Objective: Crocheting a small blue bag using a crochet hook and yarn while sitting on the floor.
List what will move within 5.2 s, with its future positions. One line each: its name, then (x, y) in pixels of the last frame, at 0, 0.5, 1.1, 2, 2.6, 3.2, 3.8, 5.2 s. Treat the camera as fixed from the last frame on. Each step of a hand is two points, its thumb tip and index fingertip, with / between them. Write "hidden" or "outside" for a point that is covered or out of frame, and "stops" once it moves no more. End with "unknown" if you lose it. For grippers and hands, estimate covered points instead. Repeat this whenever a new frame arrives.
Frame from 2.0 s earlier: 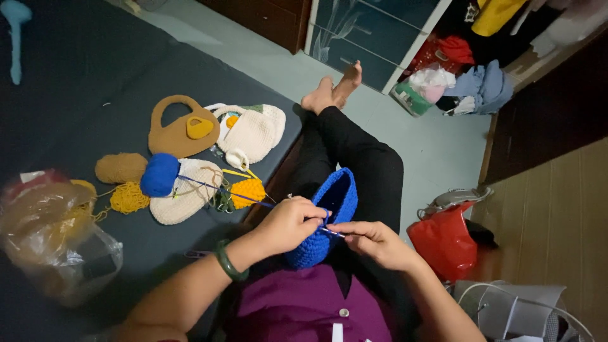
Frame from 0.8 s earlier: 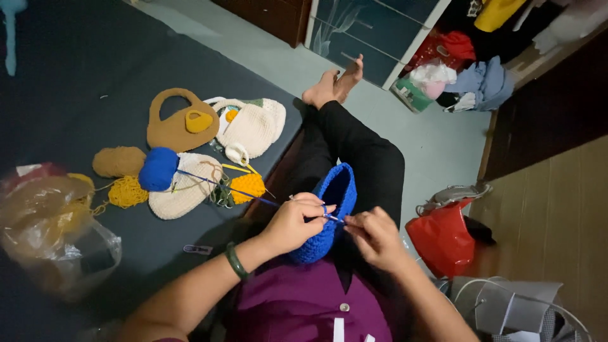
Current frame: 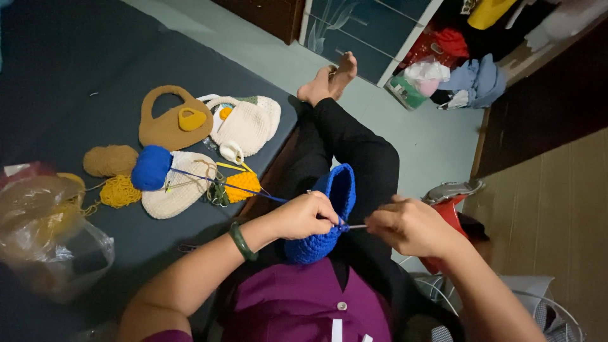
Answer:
blue crocheted bag: (325, 217) (325, 214) (316, 224) (327, 228) (320, 216) (311, 226) (316, 221) (314, 204)
crochet hook: (356, 226) (350, 223) (345, 213) (360, 221) (334, 201) (337, 212) (337, 204) (339, 214)
left hand: (328, 227)/(338, 225) (323, 223)/(333, 221) (329, 224)/(327, 210) (333, 229)/(330, 220) (326, 207)/(316, 198) (314, 222)/(312, 214) (324, 210)/(318, 202) (323, 214)/(318, 219)
right hand: (375, 227)/(372, 234) (368, 227)/(367, 226) (362, 220)/(355, 223) (379, 222)/(377, 229) (347, 211)/(331, 197) (354, 214)/(353, 217) (351, 210)/(334, 198) (349, 226)/(338, 208)

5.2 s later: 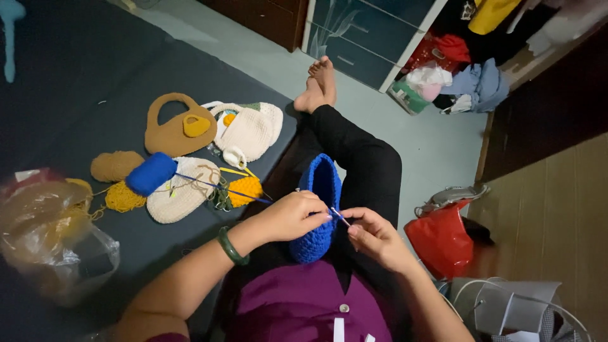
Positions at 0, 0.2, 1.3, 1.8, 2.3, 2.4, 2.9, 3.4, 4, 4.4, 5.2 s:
blue crocheted bag: (316, 207) (318, 209) (319, 209) (319, 207) (319, 200) (319, 199) (318, 205) (321, 209) (322, 205) (328, 207) (316, 220)
crochet hook: (341, 218) (342, 217) (335, 230) (332, 236) (322, 231) (320, 226) (324, 237) (335, 239) (342, 240) (346, 245) (328, 242)
left hand: (326, 217)/(321, 222) (323, 218)/(318, 222) (321, 226)/(321, 226) (318, 237)/(317, 235) (320, 229)/(317, 227) (318, 225)/(317, 219) (314, 226)/(311, 226) (319, 231)/(319, 226) (328, 238)/(324, 230) (324, 242)/(320, 236) (306, 208)/(319, 205)
right hand: (351, 229)/(340, 212) (351, 227)/(341, 212) (357, 251)/(342, 228) (355, 258)/(339, 233) (329, 251)/(322, 242) (324, 242)/(319, 241) (328, 248)/(326, 237) (336, 255)/(333, 247) (359, 258)/(350, 242) (355, 264)/(347, 243) (341, 251)/(320, 234)

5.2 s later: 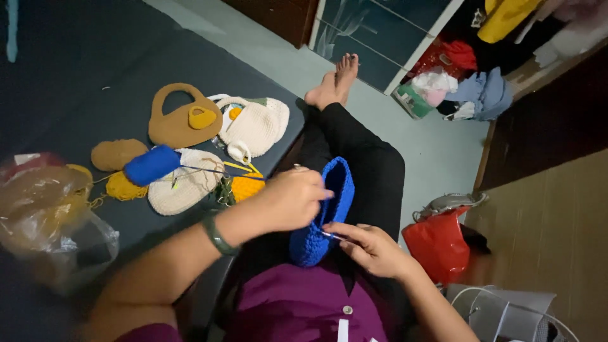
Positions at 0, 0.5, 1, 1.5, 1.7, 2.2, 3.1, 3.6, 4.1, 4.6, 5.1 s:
crochet hook: (333, 237) (335, 237) (335, 233) (333, 232) (327, 231) (322, 226) (319, 227) (329, 229) (340, 230) (349, 225) (354, 204)
left hand: (314, 202)/(327, 199) (318, 238)/(327, 219) (317, 235)/(324, 220) (324, 231)/(332, 209) (315, 229)/(324, 216) (315, 227)/(322, 209) (311, 229)/(322, 215) (316, 227)/(328, 209) (324, 229)/(338, 211) (332, 226)/(343, 220) (335, 210)/(347, 203)
right hand: (346, 247)/(326, 228) (343, 247)/(330, 225) (339, 244)/(331, 220) (336, 240)/(332, 222) (331, 240)/(323, 214) (330, 241)/(320, 218) (329, 241)/(328, 217) (335, 240)/(340, 228) (353, 237)/(353, 236) (364, 234)/(365, 231) (377, 205)/(361, 205)

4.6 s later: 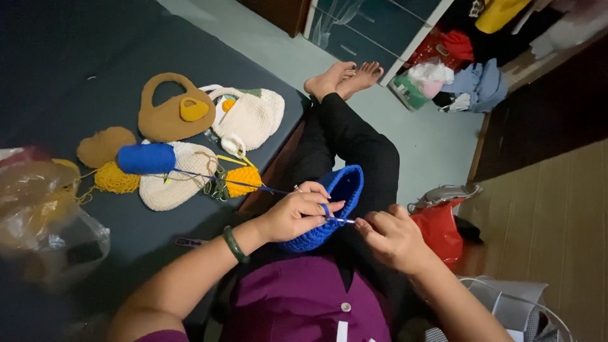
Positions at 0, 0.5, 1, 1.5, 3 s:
blue crocheted bag: (325, 209) (320, 208) (316, 221) (330, 219) (321, 205)
crochet hook: (344, 220) (349, 200) (345, 196) (344, 199) (350, 212)
left hand: (327, 222)/(338, 216) (329, 205)/(341, 198) (335, 223)/(331, 209) (343, 210)/(334, 205) (331, 229)/(330, 223)
right hand: (359, 230)/(360, 226) (372, 201)/(356, 201) (373, 184)/(360, 198) (371, 188)/(361, 192) (358, 223)/(345, 209)

